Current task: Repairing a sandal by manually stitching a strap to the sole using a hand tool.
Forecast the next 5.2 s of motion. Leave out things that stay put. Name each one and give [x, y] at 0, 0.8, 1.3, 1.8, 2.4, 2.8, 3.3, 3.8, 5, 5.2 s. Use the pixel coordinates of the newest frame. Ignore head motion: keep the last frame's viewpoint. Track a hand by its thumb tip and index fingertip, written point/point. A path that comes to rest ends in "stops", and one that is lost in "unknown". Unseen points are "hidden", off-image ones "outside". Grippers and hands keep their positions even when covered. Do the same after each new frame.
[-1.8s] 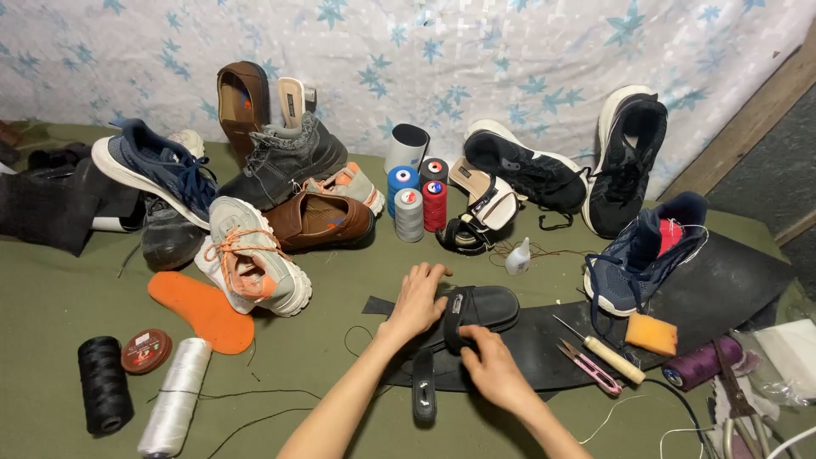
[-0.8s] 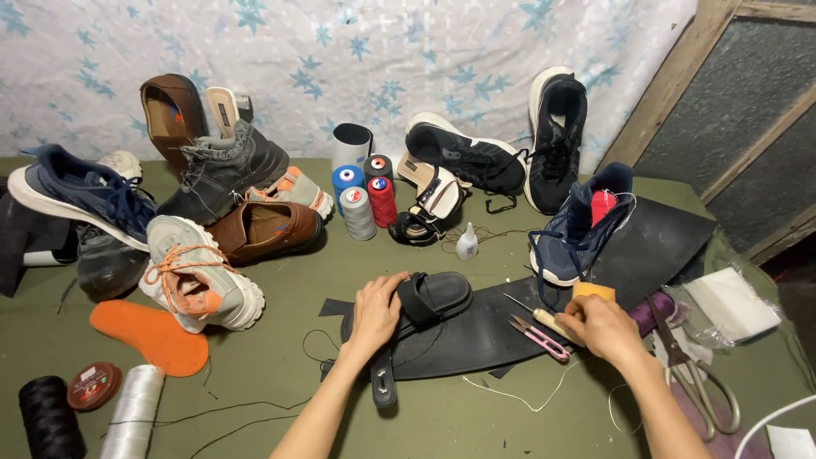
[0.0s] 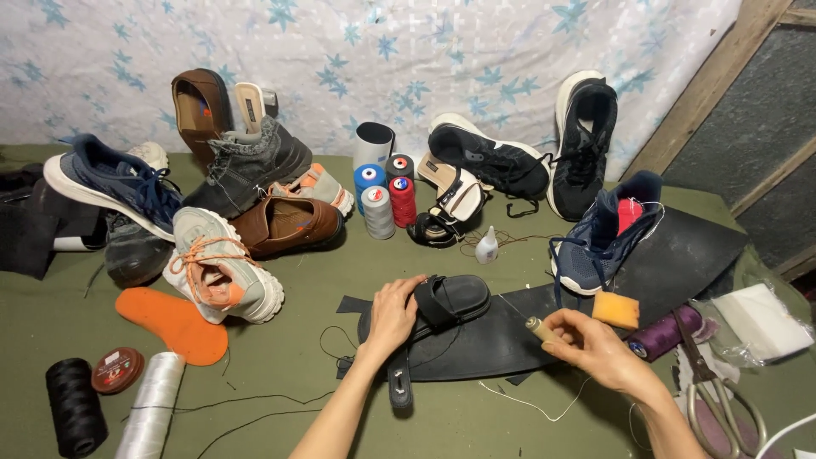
black strap sandal: [428, 311] [433, 310] [429, 305] [430, 312] [446, 327] [446, 327] [429, 310] [422, 307] stops
wooden-handled stitching awl: [542, 330] [470, 349] [464, 320] [464, 324] [483, 368] [484, 367] [457, 321] [446, 307] [448, 285] [447, 291]
left hand: [411, 295]/[424, 277] [443, 285]/[444, 272] [459, 264]/[469, 254] [435, 313]/[418, 283] [439, 330]/[434, 313] [442, 330]/[433, 307] [434, 308]/[417, 276] [410, 280]/[409, 278] [407, 284]/[417, 276] [408, 285]/[418, 282]
right hand: [543, 344]/[541, 336] [472, 357]/[483, 365] [463, 323]/[472, 326] [468, 334]/[476, 340] [490, 372]/[490, 388] [483, 367]/[485, 387] [456, 320]/[465, 340] [450, 308]/[453, 328] [447, 281]/[462, 294] [445, 289]/[463, 299]

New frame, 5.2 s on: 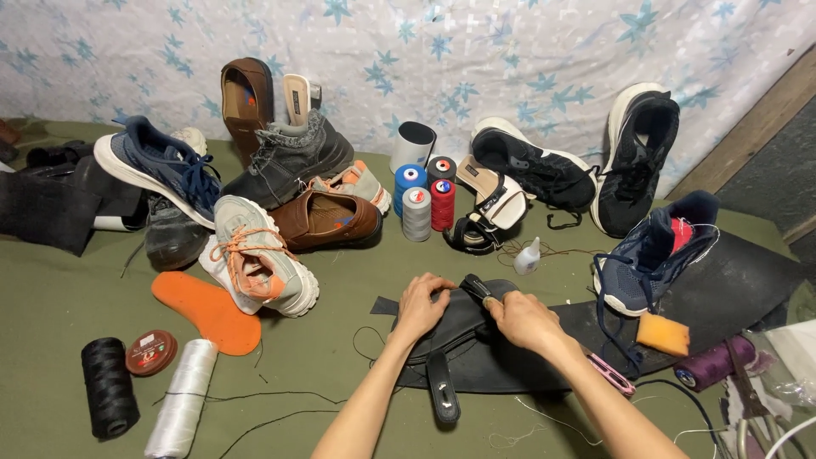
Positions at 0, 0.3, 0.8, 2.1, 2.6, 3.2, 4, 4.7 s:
wooden-handled stitching awl: [490, 302] [487, 304] [490, 298] [485, 301] [483, 297] [467, 306] stops
right hand: [488, 300]/[504, 312] [485, 302]/[500, 316] [492, 294]/[498, 316] [483, 300]/[498, 310] [484, 293]/[504, 299] [483, 324]/[486, 316] [486, 326]/[485, 322] [490, 320]/[493, 311]

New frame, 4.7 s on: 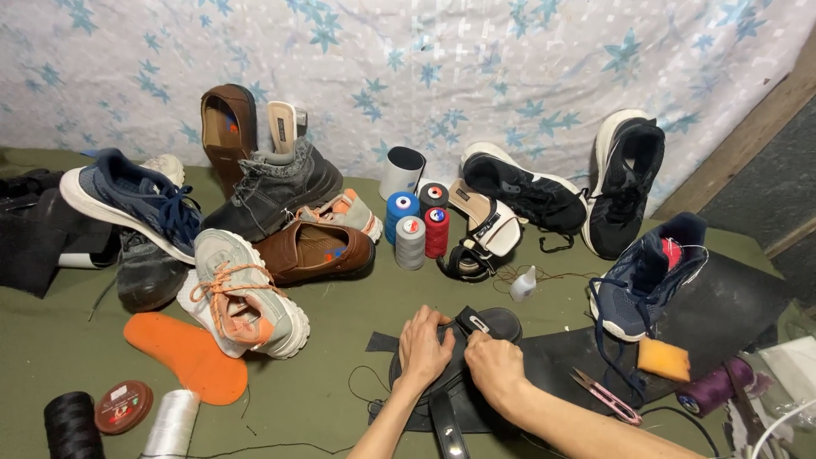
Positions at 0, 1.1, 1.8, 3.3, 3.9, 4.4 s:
black strap sandal: [459, 346] [459, 350] [486, 376] stops
wooden-handled stitching awl: [468, 335] [475, 348] [499, 393] [501, 409] stops
left hand: [447, 330]/[445, 325] [446, 332]/[441, 325] [474, 358]/[479, 356] [497, 397]/[487, 382] [484, 383]/[483, 389] [475, 363]/[476, 368]
right hand: [488, 352]/[492, 343] [470, 353]/[484, 360] [495, 404]/[495, 403] [496, 418]/[499, 388] [488, 411]/[502, 401] [489, 412]/[489, 398]

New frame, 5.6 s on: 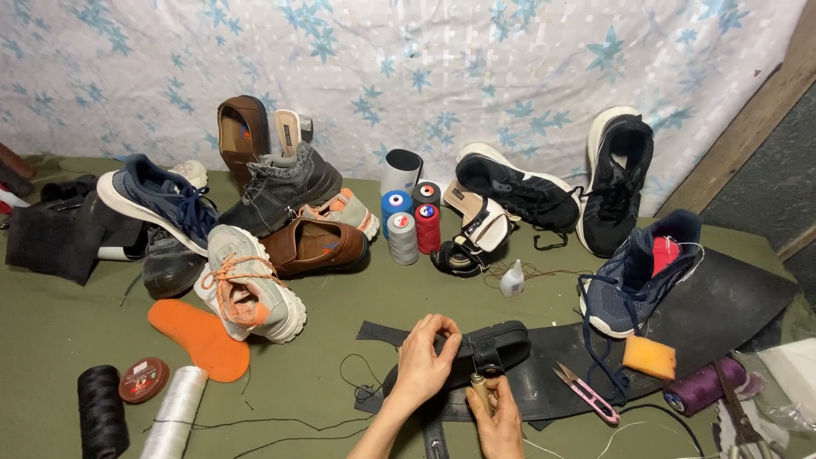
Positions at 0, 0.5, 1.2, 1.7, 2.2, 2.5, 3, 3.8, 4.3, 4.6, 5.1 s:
left hand: [456, 336]/[455, 338] [455, 329]/[454, 334] [464, 324]/[463, 329] [454, 318]/[462, 323] [458, 329]/[473, 323] [460, 332]/[465, 330] [456, 321]/[453, 331] [465, 319]/[453, 326] [460, 320]/[452, 327] [459, 320]/[453, 327] [466, 320]/[459, 326]

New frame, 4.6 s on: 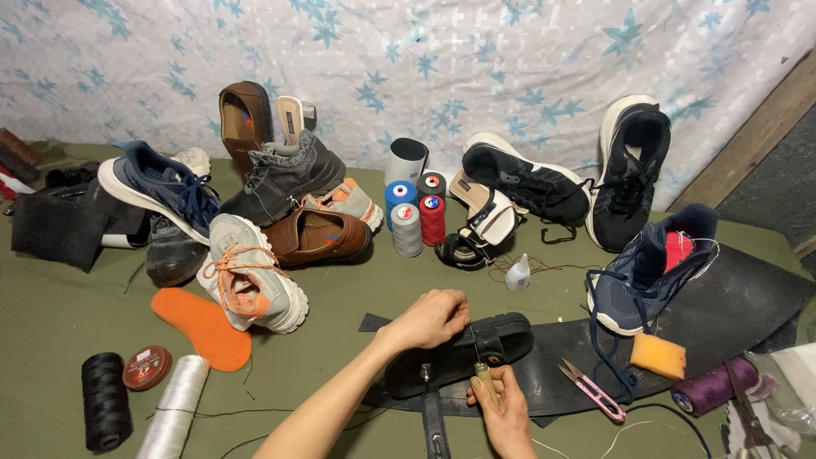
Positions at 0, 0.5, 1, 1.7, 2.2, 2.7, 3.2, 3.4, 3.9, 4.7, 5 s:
wooden-handled stitching awl: [485, 375] [484, 376] [483, 375] [483, 376] [484, 376] [484, 376] [482, 373] [480, 371] [475, 361] stops
left hand: [464, 315]/[458, 322] [471, 315]/[463, 321] [469, 312]/[460, 318] [466, 315]/[456, 321] [458, 319]/[448, 330] [456, 318]/[447, 325] [454, 319]/[451, 325] [449, 313]/[445, 318] [444, 307]/[441, 311] [450, 295]/[448, 299] [448, 296]/[448, 300]
right hand: [474, 381]/[481, 384] [473, 381]/[479, 384] [474, 382]/[480, 383] [474, 381]/[481, 383] [474, 381]/[481, 383] [473, 381]/[482, 381] [474, 378]/[477, 379] [474, 370]/[468, 374] [475, 362]/[461, 375] stops

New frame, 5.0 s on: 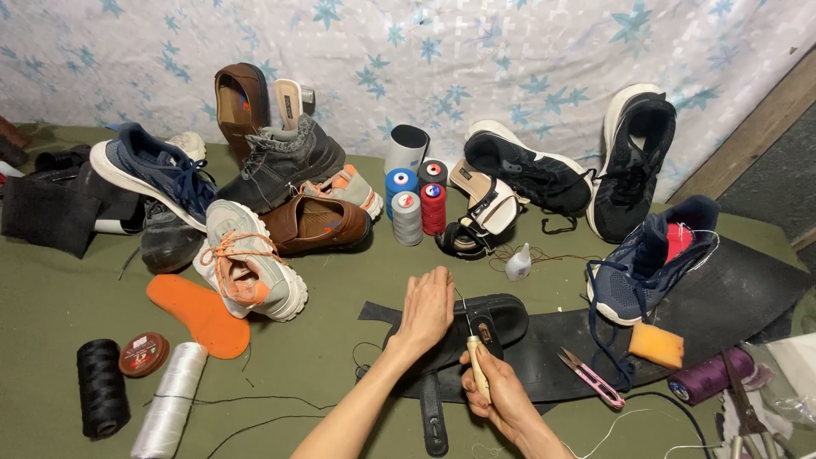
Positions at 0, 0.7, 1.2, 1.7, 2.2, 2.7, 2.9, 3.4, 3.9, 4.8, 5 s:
wooden-handled stitching awl: [476, 354] [475, 355] [475, 346] [473, 346] [475, 346] [475, 346] [474, 345] [473, 343] [475, 342] [462, 321] [459, 320]
left hand: [449, 284]/[449, 289] [453, 286]/[450, 293] [449, 286]/[447, 293] [452, 288]/[450, 293] [450, 288]/[448, 292] [459, 291]/[455, 297] [459, 283]/[457, 290] [460, 314]/[448, 306] [450, 302]/[435, 311] [436, 293]/[423, 304] [437, 292]/[426, 303]
right hand: [479, 347]/[461, 362] [477, 347]/[461, 361] [473, 346]/[460, 359] [473, 346]/[470, 375] [476, 344]/[474, 376] [476, 345]/[461, 370] [475, 345]/[462, 371] [473, 344]/[462, 371] [473, 341]/[465, 372] [458, 320]/[477, 338] [456, 314]/[472, 343]

